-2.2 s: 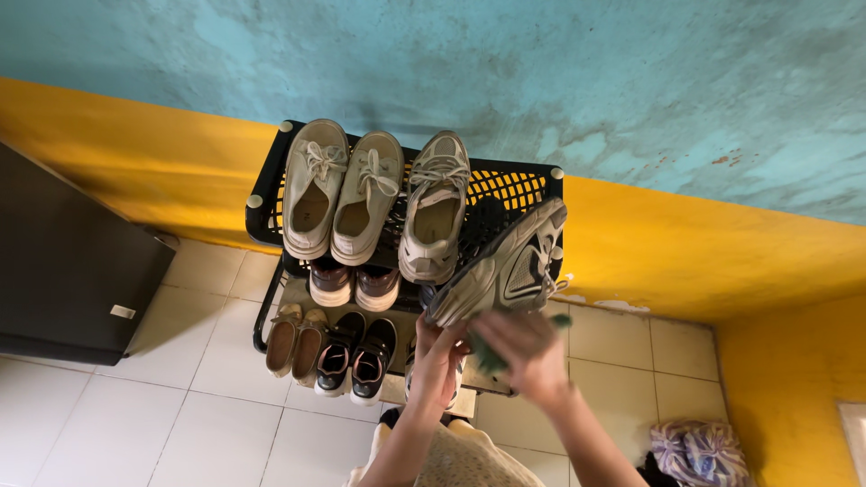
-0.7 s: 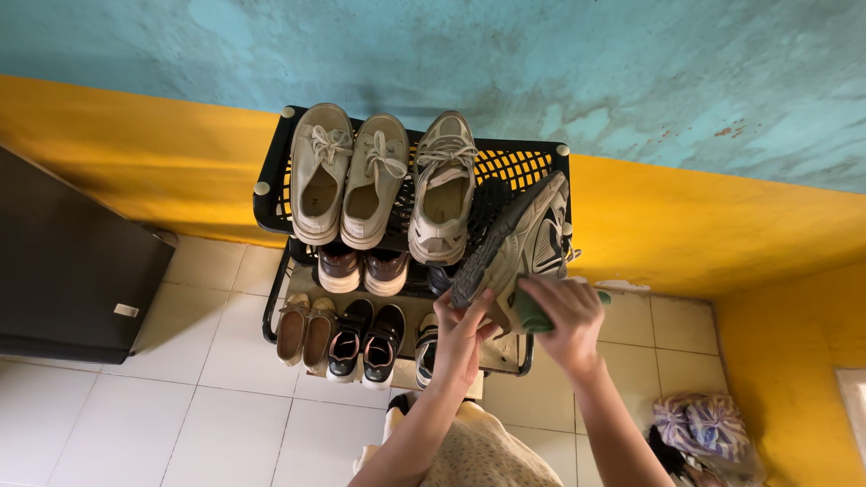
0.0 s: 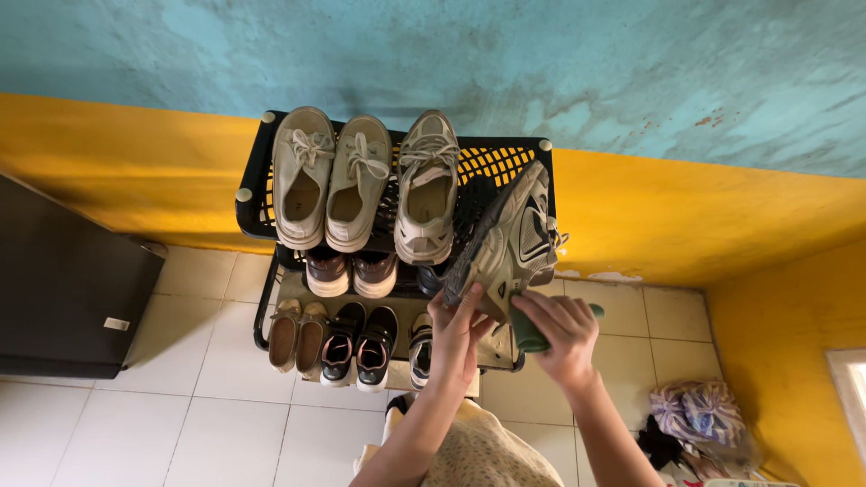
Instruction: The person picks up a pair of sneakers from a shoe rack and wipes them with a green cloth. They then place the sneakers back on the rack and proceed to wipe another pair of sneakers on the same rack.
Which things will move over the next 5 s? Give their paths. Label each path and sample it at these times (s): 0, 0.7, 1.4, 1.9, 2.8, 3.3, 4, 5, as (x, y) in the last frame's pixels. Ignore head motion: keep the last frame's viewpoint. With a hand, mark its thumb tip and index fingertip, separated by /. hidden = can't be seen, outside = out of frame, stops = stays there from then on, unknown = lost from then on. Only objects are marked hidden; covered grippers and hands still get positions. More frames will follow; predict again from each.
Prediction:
green cloth: (532, 329) (538, 345) (534, 302) (540, 319) (551, 311) (531, 276) (534, 306) (532, 253)
left hand: (474, 290)/(456, 287) (479, 289)/(465, 289) (481, 295)/(462, 287) (480, 299)/(465, 292) (483, 305)/(461, 294) stops
right hand: (516, 318)/(517, 297) (521, 332)/(522, 312) (525, 299)/(520, 275) (538, 306)/(529, 285) (548, 307)/(542, 282) (539, 278)/(522, 255) (542, 304)/(524, 280) (541, 251)/(522, 232)

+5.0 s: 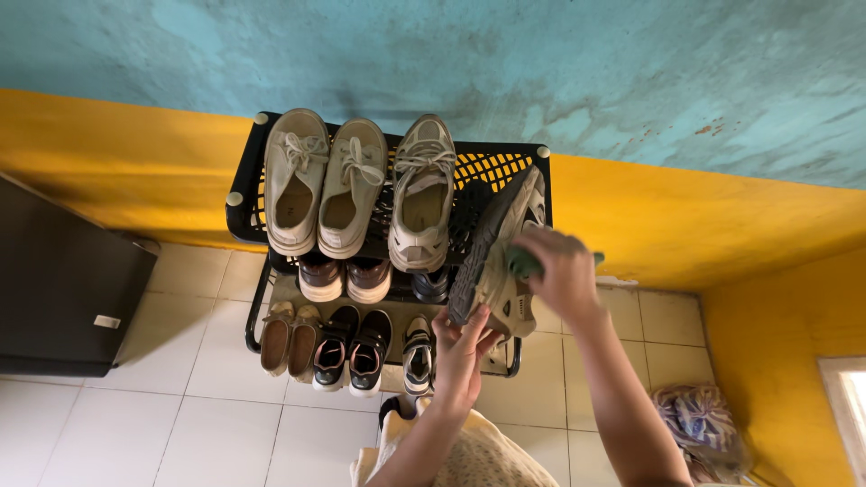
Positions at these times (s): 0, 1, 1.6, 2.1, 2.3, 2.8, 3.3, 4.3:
grey and white running sneaker: (499, 249) (519, 231) (519, 231) (512, 227) (510, 226) (515, 233) (510, 227) (518, 236)
green cloth: (526, 262) (546, 320) (538, 329) (567, 308) (553, 296) (619, 288) (550, 309) (570, 317)
left hand: (482, 313)/(460, 305) (494, 278)/(516, 291) (496, 278)/(518, 293) (491, 266)/(523, 287) (490, 273)/(521, 288) (489, 277)/(516, 293) (488, 276)/(510, 289) (501, 289)/(505, 294)
right hand: (536, 261)/(517, 241) (535, 316)/(545, 291) (539, 316)/(548, 296) (562, 293)/(567, 275) (552, 289)/(558, 272) (608, 267)/(621, 254) (549, 294)/(560, 273) (556, 302)/(559, 285)

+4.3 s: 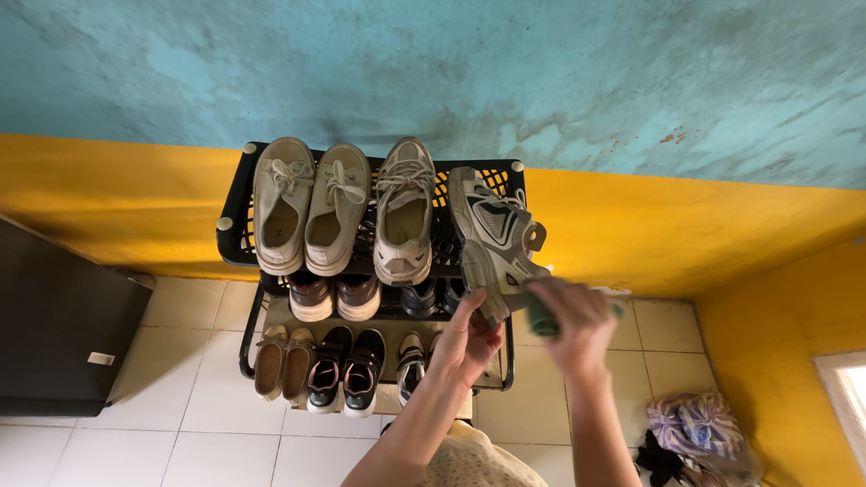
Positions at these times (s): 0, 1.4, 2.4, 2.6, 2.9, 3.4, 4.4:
green cloth: (544, 315) (566, 290) (540, 315) (517, 335) (515, 335) (541, 326) (535, 343)
left hand: (481, 293)/(487, 300) (473, 297)/(511, 303) (492, 302)/(492, 301) (492, 299)/(493, 294) (491, 295)/(493, 292) (484, 296)/(486, 295) (509, 279)/(506, 279)
right hand: (530, 302)/(531, 284) (533, 286)/(538, 268) (531, 321)/(531, 298) (517, 325)/(518, 304) (516, 322)/(519, 302) (534, 320)/(538, 296) (534, 346)/(535, 323)

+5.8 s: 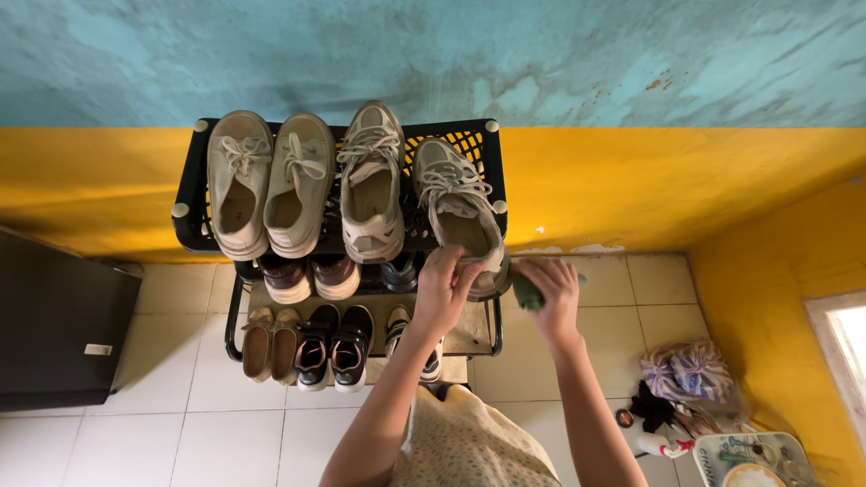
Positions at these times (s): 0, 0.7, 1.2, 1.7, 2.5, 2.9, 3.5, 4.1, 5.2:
grey and white running sneaker: (460, 214) (455, 215) (455, 215) (456, 214) (461, 201) (463, 184) (495, 199) (487, 223) (484, 227)
green cloth: (529, 289) (518, 315) (523, 307) (547, 318) (579, 335) (555, 317) (538, 265) (565, 280) (551, 281)
left hand: (481, 265)/(466, 264) (483, 263)/(466, 264) (484, 265)/(465, 268) (491, 290)/(459, 259) (430, 194)/(432, 184) (447, 193)/(444, 193) (484, 227)/(455, 228) (493, 265)/(477, 214) (495, 264)/(475, 225)
right hand: (521, 289)/(517, 269) (512, 302)/(508, 287) (515, 298)/(511, 284) (532, 311)/(533, 296) (589, 312)/(582, 298) (551, 302)/(555, 280) (524, 250)/(528, 234) (545, 256)/(560, 242) (542, 255)/(550, 235)

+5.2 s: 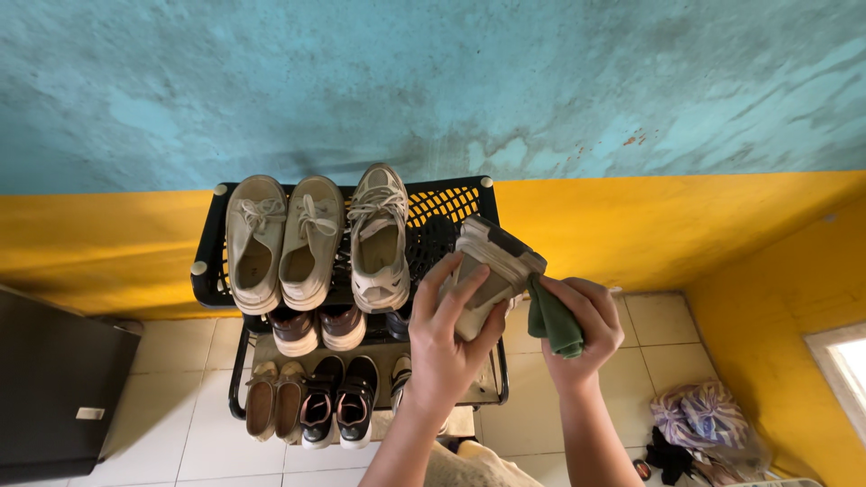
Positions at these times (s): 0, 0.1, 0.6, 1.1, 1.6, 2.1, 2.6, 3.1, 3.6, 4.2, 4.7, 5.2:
grey and white running sneaker: (490, 271) (492, 268) (493, 276) (510, 279) (487, 272) (490, 270) (476, 275) (455, 279) (444, 275) (453, 277) (446, 282) (452, 277)
green cloth: (553, 318) (552, 311) (549, 302) (570, 327) (529, 297) (543, 323) (528, 321) (514, 314) (509, 309) (495, 315) (496, 315) (502, 316)
left hand: (501, 304)/(482, 269) (502, 305)/(485, 269) (522, 328)/(505, 294) (528, 320)/(511, 289) (505, 317)/(487, 282) (500, 304)/(477, 273) (482, 300)/(458, 271) (457, 300)/(428, 274) (448, 299)/(416, 276) (461, 301)/(427, 274) (450, 300)/(416, 274) (460, 302)/(426, 275)
right hand: (544, 294)/(549, 275) (541, 286)/(547, 268) (530, 298)/(541, 262) (564, 298)/(570, 287) (523, 287)/(532, 262) (540, 300)/(546, 285) (526, 300)/(529, 282) (506, 305)/(507, 282) (503, 308)/(501, 282) (494, 304)/(499, 282) stops

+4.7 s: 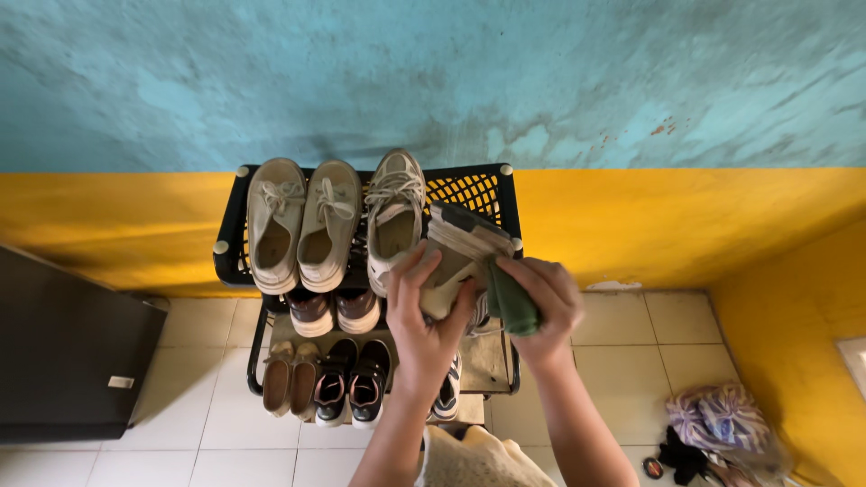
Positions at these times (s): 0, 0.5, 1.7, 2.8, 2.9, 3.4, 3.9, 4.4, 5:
grey and white running sneaker: (463, 261) (469, 257) (491, 253) (507, 257) (507, 255) (496, 257) (494, 260) (487, 261) (469, 258)
green cloth: (511, 298) (518, 299) (547, 302) (557, 311) (556, 292) (552, 287) (555, 283) (551, 289) (527, 295)
left hand: (466, 280)/(433, 251) (476, 282)/(443, 253) (497, 284)/(472, 251) (511, 289)/(490, 259) (511, 290)/(490, 261) (505, 289)/(478, 261) (501, 293)/(478, 266) (495, 293)/(470, 268) (475, 280)/(441, 255)
right hand: (512, 283)/(516, 263) (512, 288)/(513, 265) (535, 279)/(540, 257) (548, 285)/(553, 268) (543, 274)/(551, 255) (537, 271)/(544, 253) (537, 265)/(547, 249) (540, 276)/(545, 255) (522, 286)/(524, 265)

